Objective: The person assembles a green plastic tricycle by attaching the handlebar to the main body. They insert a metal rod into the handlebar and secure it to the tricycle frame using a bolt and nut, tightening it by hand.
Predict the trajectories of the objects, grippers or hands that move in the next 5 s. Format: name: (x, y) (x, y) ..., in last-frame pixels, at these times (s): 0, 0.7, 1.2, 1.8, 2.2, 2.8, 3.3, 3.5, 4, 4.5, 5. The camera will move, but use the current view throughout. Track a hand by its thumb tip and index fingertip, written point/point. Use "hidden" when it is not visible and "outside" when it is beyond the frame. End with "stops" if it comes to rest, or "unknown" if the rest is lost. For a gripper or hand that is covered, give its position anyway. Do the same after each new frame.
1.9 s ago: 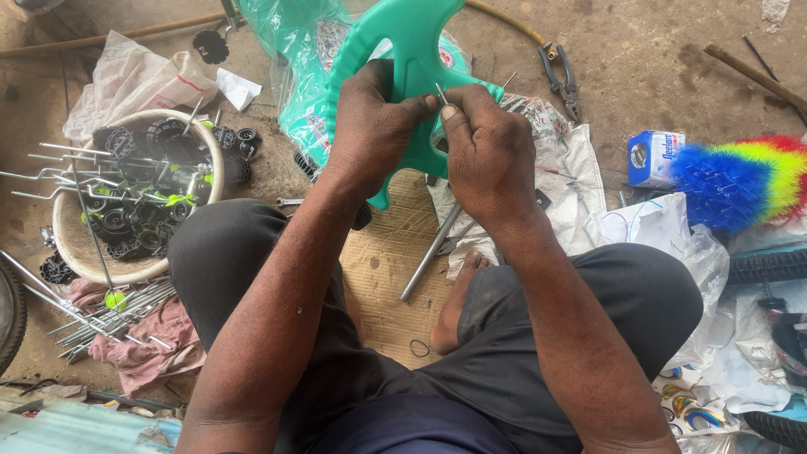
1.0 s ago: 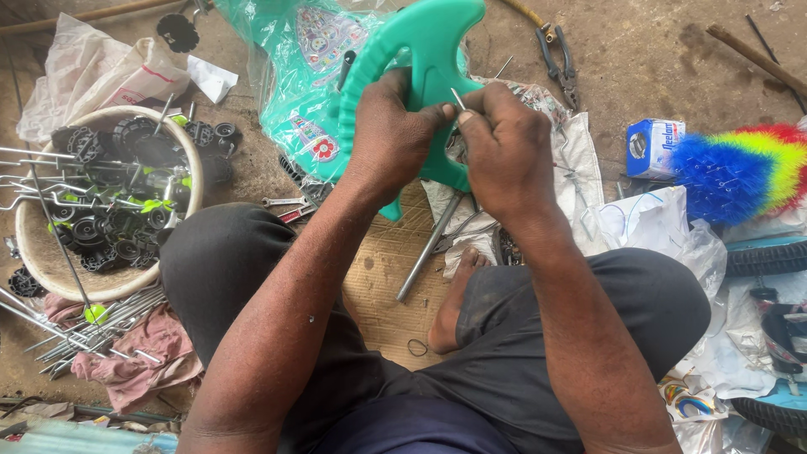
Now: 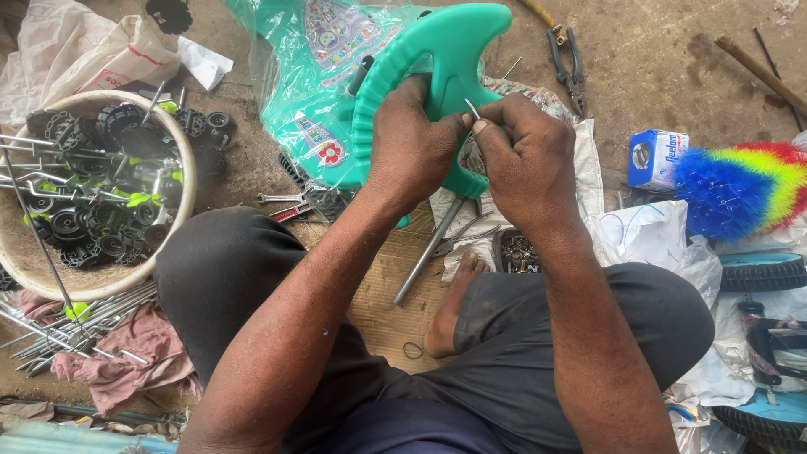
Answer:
green plastic backrest with ribbed rim: (436, 76) (420, 77) (424, 81) (423, 95) (418, 88) (427, 95) (411, 61) (389, 25) (385, 56) (396, 64) (405, 72)
thin metal rod tool: (474, 111) hidden hidden hidden hidden hidden hidden (430, 63) (441, 71) (452, 79) (463, 87)
left hand: (469, 116)/(444, 91) (436, 130)/(437, 83) (432, 128)/(444, 94) (437, 137)/(452, 102) (433, 142)/(450, 103) (438, 150)/(450, 104) (418, 95)/(430, 78) (399, 58)/(399, 42) (390, 71)/(410, 33) (402, 90)/(413, 77) (410, 83)/(417, 72)
right hand: (482, 123)/(478, 122) (465, 132)/(459, 112) (461, 120)/(447, 117) (473, 112)/(465, 125) (467, 121)/(461, 130) (462, 118)/(452, 120) (459, 95)/(452, 89) (440, 90)/(424, 90) (420, 96)/(406, 94) (460, 104)/(456, 106) (461, 88)/(443, 88)

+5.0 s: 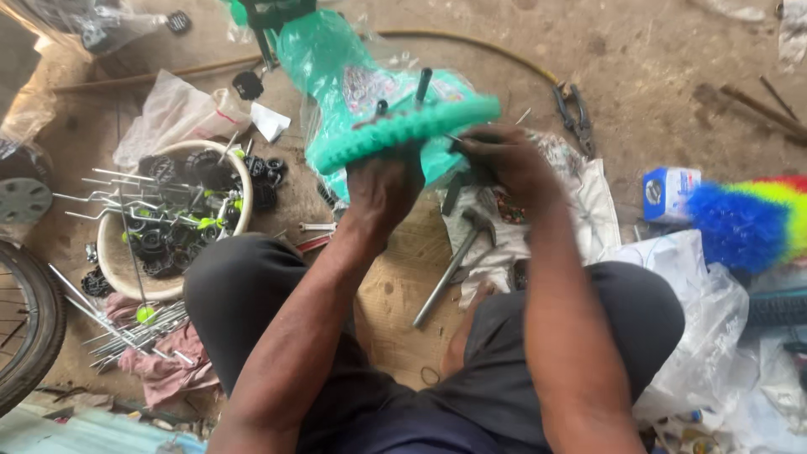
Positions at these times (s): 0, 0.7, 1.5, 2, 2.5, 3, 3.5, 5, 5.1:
green plastic backrest with ribbed rim: (403, 129) (394, 128) (387, 38) (403, 57) (365, 72) (382, 77) (376, 70) hidden (221, 166)
green tricycle wrapped in plastic: (356, 86) (356, 86) (356, 86) (356, 86) (356, 86) (456, 139) (468, 135) (395, 164) (400, 163)
left hand: (409, 138)/(413, 128) (387, 124)/(386, 114) (393, 60)/(387, 36) (399, 72)/(398, 53) (407, 74)/(413, 69) (415, 97)/(416, 77) (387, 108)/(397, 83) unknown
right hand: (451, 140)/(438, 140) (433, 166)/(427, 159) (448, 141)/(441, 143) (452, 132)/(444, 135) (468, 128)/(467, 113) (454, 178)/(451, 172) (450, 172)/(445, 167) (409, 152)/(407, 154) (410, 152)/(407, 154)

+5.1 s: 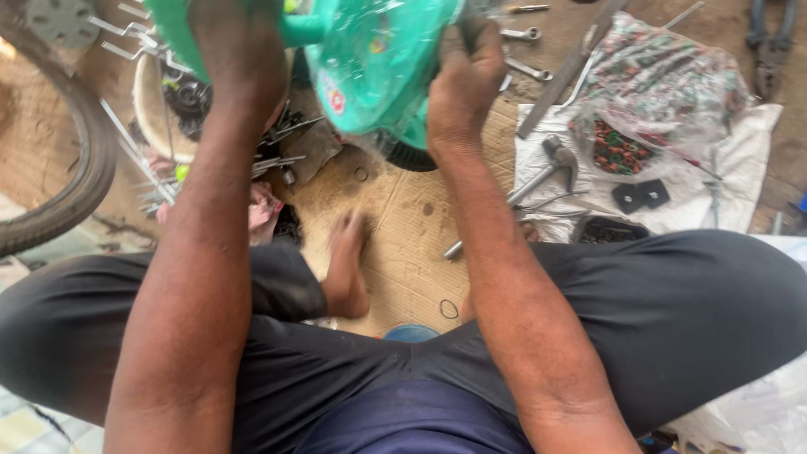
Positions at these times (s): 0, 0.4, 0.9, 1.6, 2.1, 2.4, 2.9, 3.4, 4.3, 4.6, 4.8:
green plastic backrest with ribbed rim: (183, 25) (162, 25) (282, 24) outside outside outside outside outside outside outside outside
green tricycle wrapped in plastic: (376, 48) (367, 49) (388, 49) (387, 21) outside outside (386, 2) outside (361, 10) outside outside
left hand: outside outside outside (251, 1)/outside (182, 1)/outside outside outside outside (288, 11)/outside outside outside
right hand: (452, 30)/(447, 32) (452, 18)/(448, 13) outside outside outside outside outside (422, 9)/(424, 5) (438, 3)/outside (449, 5)/outside outside

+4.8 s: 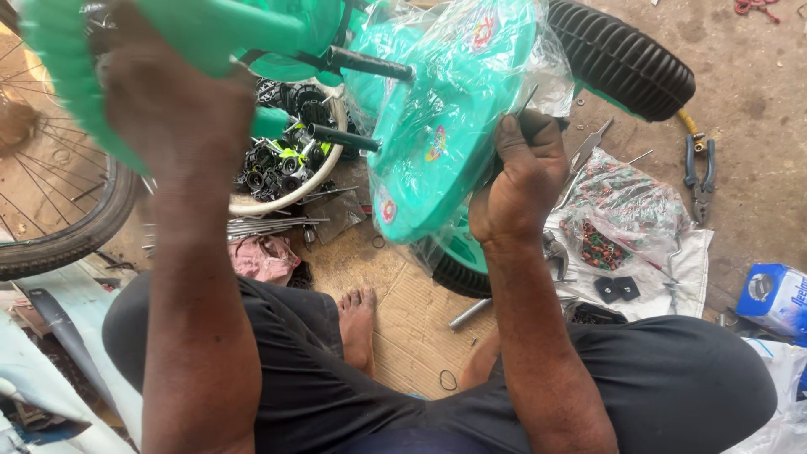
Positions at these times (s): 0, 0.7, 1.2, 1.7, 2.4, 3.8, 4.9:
green plastic backrest with ribbed rim: (164, 38) (198, 30) (256, 28) (265, 48) (283, 51) (333, 75) (335, 79)
thin metal rod tool: (527, 101) (513, 98) (505, 97) (515, 99) (493, 103) hidden (372, 88)
left hand: (237, 57)/(155, 20) (262, 66)/(195, 16) (303, 76)/(244, 9) (318, 93)/(268, 41) (318, 89)/(282, 41) (360, 110)/(320, 65) (368, 102)/(343, 81)
right hand: (510, 117)/(511, 111) (493, 119)/(496, 114) (487, 117)/(490, 113) (497, 113)/(500, 108) (476, 123)/(480, 115) (486, 141)/(487, 140) (382, 96)/(378, 89)

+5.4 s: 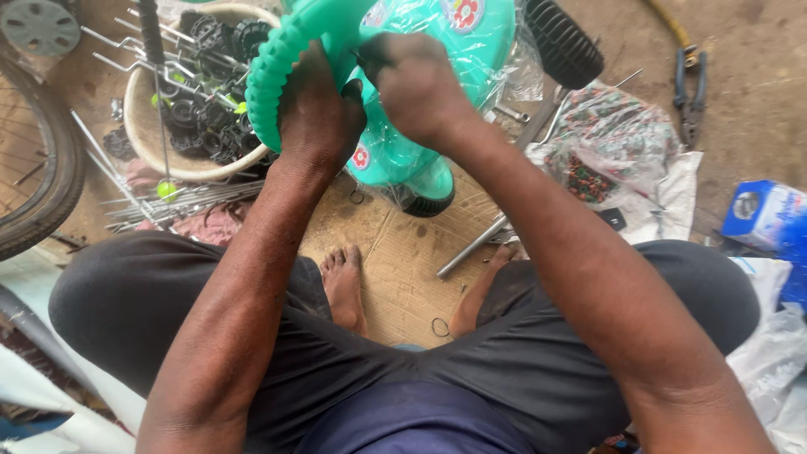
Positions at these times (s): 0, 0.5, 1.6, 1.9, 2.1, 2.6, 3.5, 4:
green plastic backrest with ribbed rim: (315, 48) (334, 57) (358, 77) (356, 63) (350, 58) (345, 68) (292, 76) (344, 103)
green tricycle wrapped in plastic: (422, 28) (402, 19) (415, 44) (426, 43) (422, 37) (430, 58) (460, 55) (518, 44)
thin metal rod tool: (356, 53) hidden hidden (392, 89) (393, 86) hidden hidden hidden
left hand: (357, 87)/(328, 55) (368, 87)/(343, 55) (387, 101)/(372, 80) (386, 87)/(359, 64) (382, 90)/(355, 69) (383, 95)/(350, 75) (350, 113)/(322, 77) (395, 151)/(362, 105)
right hand: (374, 65)/(362, 63) (403, 79)/(397, 80) (394, 91)/(391, 83) (400, 97)/(394, 80) (406, 105)/(401, 97) (512, 100)/(521, 97) (580, 44)/(581, 43) (648, 74)/(629, 88)

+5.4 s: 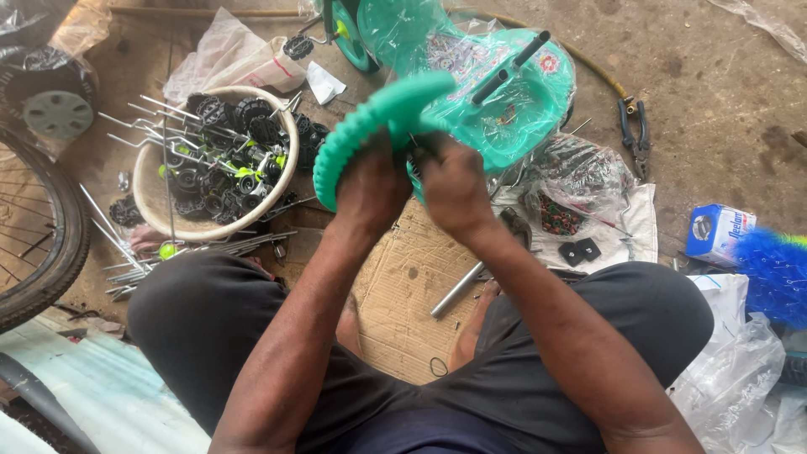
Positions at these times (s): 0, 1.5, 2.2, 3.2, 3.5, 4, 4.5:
green plastic backrest with ribbed rim: (376, 124) (387, 143) (394, 141) (398, 46) (386, 25) (270, 34) (270, 103)
green tricycle wrapped in plastic: (464, 66) (464, 66) (464, 66) (460, 81) (469, 75) (392, 77) (383, 70)
left hand: (405, 152)/(396, 131) (407, 168)/(403, 141) (405, 150)/(407, 121) (419, 74)/(404, 23) (405, 60)/(384, 1) (299, 60)/(275, 18) (300, 116)/(271, 98)
right hand: (421, 148)/(410, 135) (440, 159)/(433, 162) (439, 181)/(435, 178) (540, 128)/(527, 124) (549, 118)/(531, 106) (474, 118)/(464, 112) (465, 106)/(454, 99)

